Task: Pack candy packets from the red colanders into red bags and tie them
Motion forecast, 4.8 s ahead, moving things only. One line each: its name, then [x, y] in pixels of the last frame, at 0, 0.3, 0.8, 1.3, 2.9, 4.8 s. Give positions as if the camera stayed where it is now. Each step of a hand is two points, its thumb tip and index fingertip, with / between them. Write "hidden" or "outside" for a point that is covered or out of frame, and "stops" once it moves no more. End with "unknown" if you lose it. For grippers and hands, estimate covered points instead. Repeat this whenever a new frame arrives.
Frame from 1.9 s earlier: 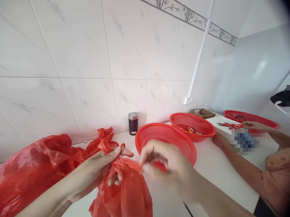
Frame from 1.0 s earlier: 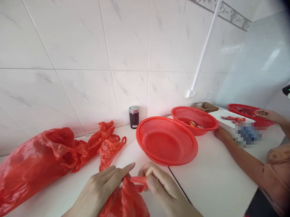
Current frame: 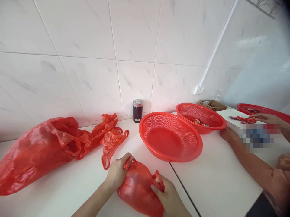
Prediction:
red plastic bag: [138, 188] [139, 188] [141, 188] [137, 192] [132, 197] outside
left hand: [129, 159]/[130, 165] [133, 159]/[135, 162] [138, 158]/[136, 160] [129, 158]/[129, 169] [115, 172]/[120, 178] [113, 148]/[116, 138]

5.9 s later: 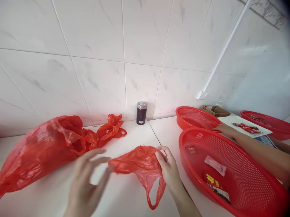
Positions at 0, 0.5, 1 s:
red plastic bag: [141, 164] [145, 170] [124, 163]
left hand: [112, 166]/[109, 159] [131, 159]/[142, 155] [106, 157]/[104, 151]
right hand: [157, 151]/[156, 151] [148, 153]/[146, 140] [150, 168]/[149, 144]

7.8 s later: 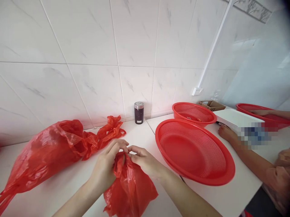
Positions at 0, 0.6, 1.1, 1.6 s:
red plastic bag: [129, 188] [115, 190] [118, 205] [121, 191]
left hand: [122, 158]/[126, 155] [92, 175]/[96, 184] [116, 167]/[117, 175] [118, 167]/[116, 172]
right hand: [127, 155]/[123, 156] [143, 159]/[146, 169] [121, 181]/[122, 175] [140, 191]/[138, 187]

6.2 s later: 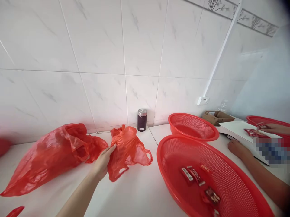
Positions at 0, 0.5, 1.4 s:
red plastic bag: [126, 152] [126, 181] [123, 184]
left hand: [118, 146]/[122, 147] [121, 170]/[128, 171] [110, 188]/[114, 177]

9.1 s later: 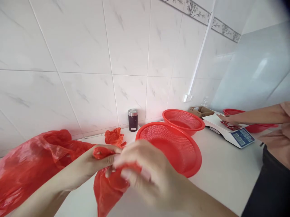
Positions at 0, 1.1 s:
red plastic bag: [110, 184] [122, 202]
right hand: [124, 174]/[114, 169] [119, 179]/[116, 175]

